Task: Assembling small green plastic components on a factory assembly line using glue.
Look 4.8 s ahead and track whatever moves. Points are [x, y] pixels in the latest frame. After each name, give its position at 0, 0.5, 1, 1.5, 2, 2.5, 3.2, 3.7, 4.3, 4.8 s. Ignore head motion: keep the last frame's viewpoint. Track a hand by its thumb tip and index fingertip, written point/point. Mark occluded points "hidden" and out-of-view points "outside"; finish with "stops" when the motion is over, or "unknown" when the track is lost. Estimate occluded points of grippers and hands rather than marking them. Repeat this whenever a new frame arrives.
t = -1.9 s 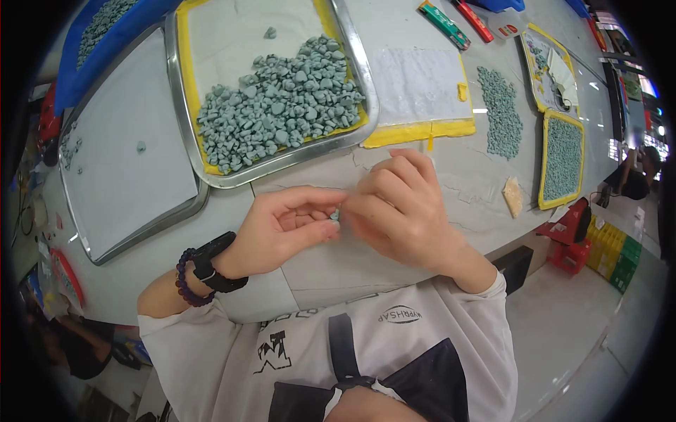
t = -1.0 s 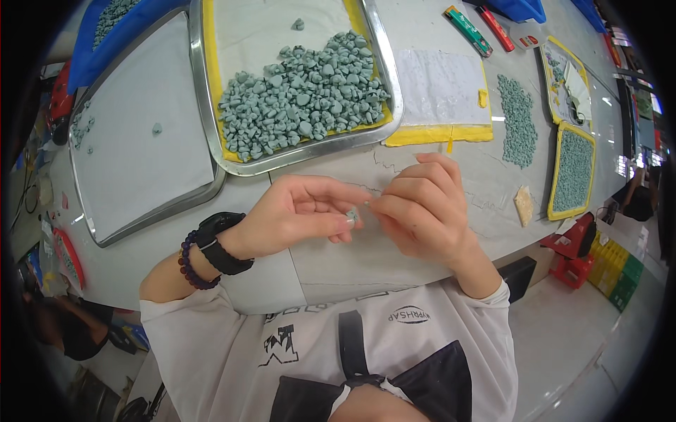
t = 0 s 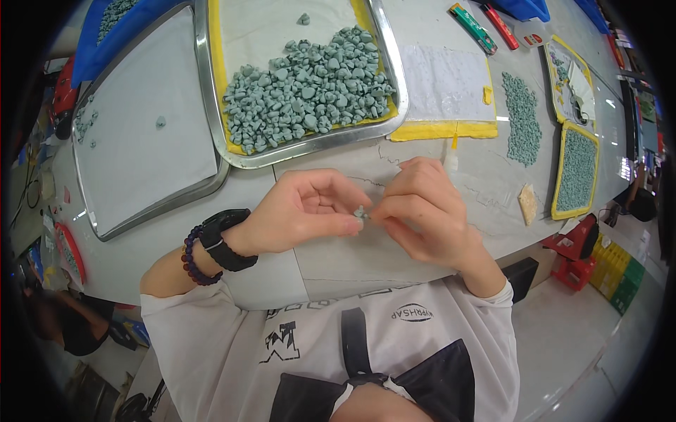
white glue bottle with yellow nozzle: [451, 166] [451, 166] [451, 166] [451, 166] [451, 166] [451, 166] [451, 166] [451, 166] [451, 166] [462, 212]
small green plastic piece: [303, 19] [303, 19] [303, 19] [303, 19] [303, 19] [303, 19] [303, 19] [303, 19] [326, 134] [347, 236]
small green plastic piece: [161, 122] [161, 122] [161, 122] [161, 122] [161, 122] [161, 122] [161, 122] [130, 118] [109, 132] [109, 132]
left hand: [351, 226]/[365, 201] [352, 231]/[359, 206] [349, 227]/[364, 208] [348, 215]/[366, 202] [347, 211]/[364, 197] [341, 216]/[359, 199] [353, 211]/[366, 198] [137, 123]/[133, 108] [293, 11]/[302, 3] [346, 223]/[356, 216]
right hand: [382, 218]/[383, 212] [380, 221]/[378, 217] [377, 224]/[377, 219] [375, 218]/[378, 212] [373, 216]/[377, 209] [375, 215]/[375, 207] [385, 207]/[379, 203] [382, 226]/[374, 224] [474, 213]/[499, 177] [405, 240]/[449, 180]

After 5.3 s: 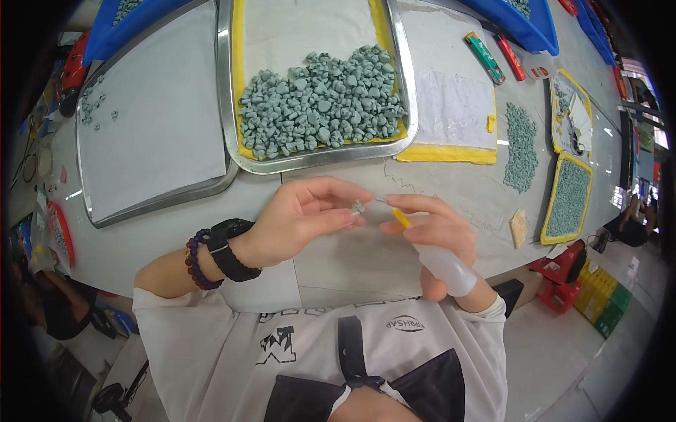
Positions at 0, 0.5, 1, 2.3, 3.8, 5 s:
white glue bottle with yellow nozzle: [444, 264] [439, 261] [441, 267] [458, 282] [448, 282] [436, 258]
small green plastic piece: [358, 208] [362, 211] [361, 219] hidden [372, 214] [371, 205]
left hand: [349, 215]/[365, 198] [348, 217]/[367, 195] [352, 224]/[369, 203] [65, 181]/[58, 179] [362, 226]/[379, 211] [362, 215]/[372, 193]
right hand: [427, 307]/[408, 228] [430, 298]/[399, 231] [400, 287]/[420, 225] [435, 265]/[449, 232] [402, 292]/[426, 237] [421, 271]/[397, 225]

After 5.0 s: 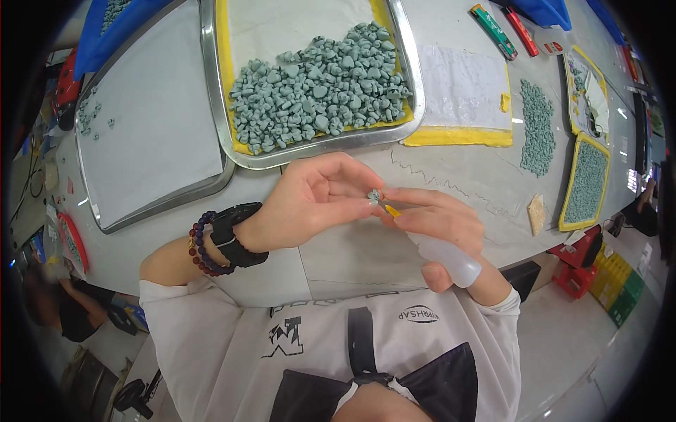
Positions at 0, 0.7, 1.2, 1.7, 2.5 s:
right hand: [427, 272]/[401, 219] [415, 259]/[400, 223] [424, 276]/[401, 225] [425, 269]/[405, 225] [427, 271]/[413, 228]

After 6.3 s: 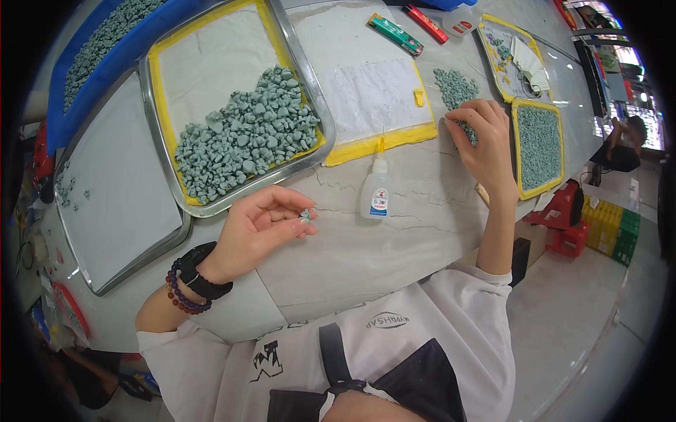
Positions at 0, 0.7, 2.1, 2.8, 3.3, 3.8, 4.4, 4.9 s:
right hand: [455, 125]/[456, 119] [455, 125]/[457, 119] [334, 226]/[326, 222] [332, 227]/[321, 221] [331, 225]/[322, 219] [332, 262]/[318, 263] outside [403, 241]/[383, 250]

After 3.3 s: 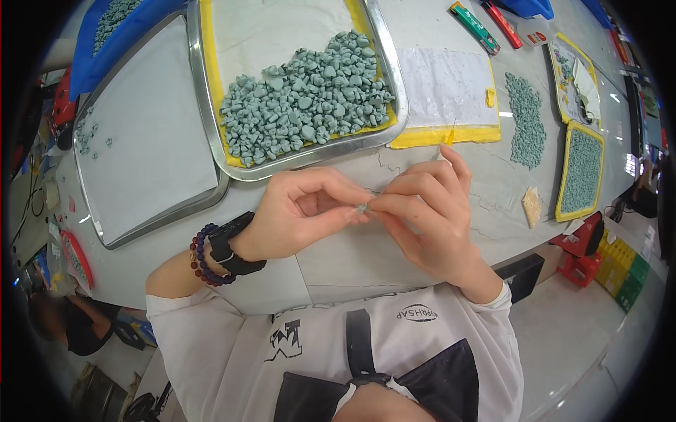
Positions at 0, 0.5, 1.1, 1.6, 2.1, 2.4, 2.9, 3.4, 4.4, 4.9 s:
white glue bottle with yellow nozzle: [446, 148] [446, 148] [446, 148] [446, 148] [446, 148] [446, 148] [446, 148] [429, 194] [430, 269] [426, 271]
small green plastic piece: hidden hidden hidden hidden hidden hidden hidden [251, 69] [349, 202] [344, 207]
left hand: [349, 216]/[366, 200] [348, 207]/[356, 198] [347, 186]/[352, 176] [265, 206]/[268, 186] [201, 167]/[166, 126] [226, 195]/[190, 129] [231, 214]/[205, 142] [241, 74]/[243, 62] [336, 211]/[349, 194] [335, 221]/[356, 189]
right hand: [383, 211]/[379, 205] [383, 253]/[374, 254] outside [461, 245]/[444, 252] [461, 206]/[449, 201] [456, 189]/[444, 183] [477, 195]/[489, 160] [406, 219]/[425, 171] [391, 291]/[397, 233] [400, 316]/[388, 241]

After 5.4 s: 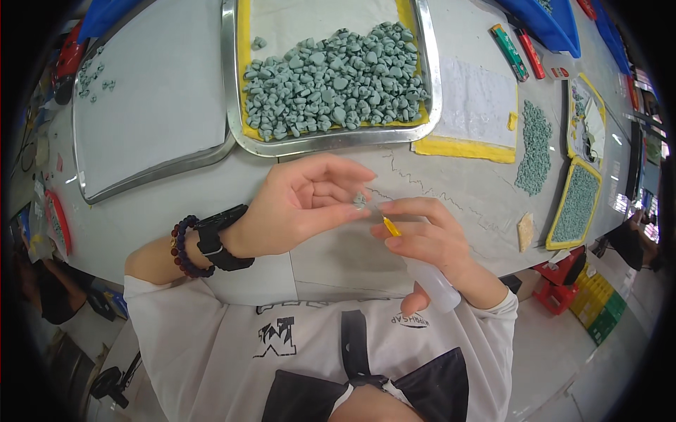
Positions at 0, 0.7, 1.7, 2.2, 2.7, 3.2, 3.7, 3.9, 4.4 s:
white glue bottle with yellow nozzle: [429, 277] [422, 274] [423, 273] [427, 275] [424, 273] [429, 276] [425, 274] [432, 278] [434, 206]
right hand: [398, 321]/[387, 242] [381, 289]/[377, 235] [381, 280]/[377, 235] [385, 282]/[381, 237] [383, 280]/[379, 237] [397, 288]/[386, 239] [395, 286]/[386, 239] [392, 288]/[392, 241] [459, 207]/[455, 189]

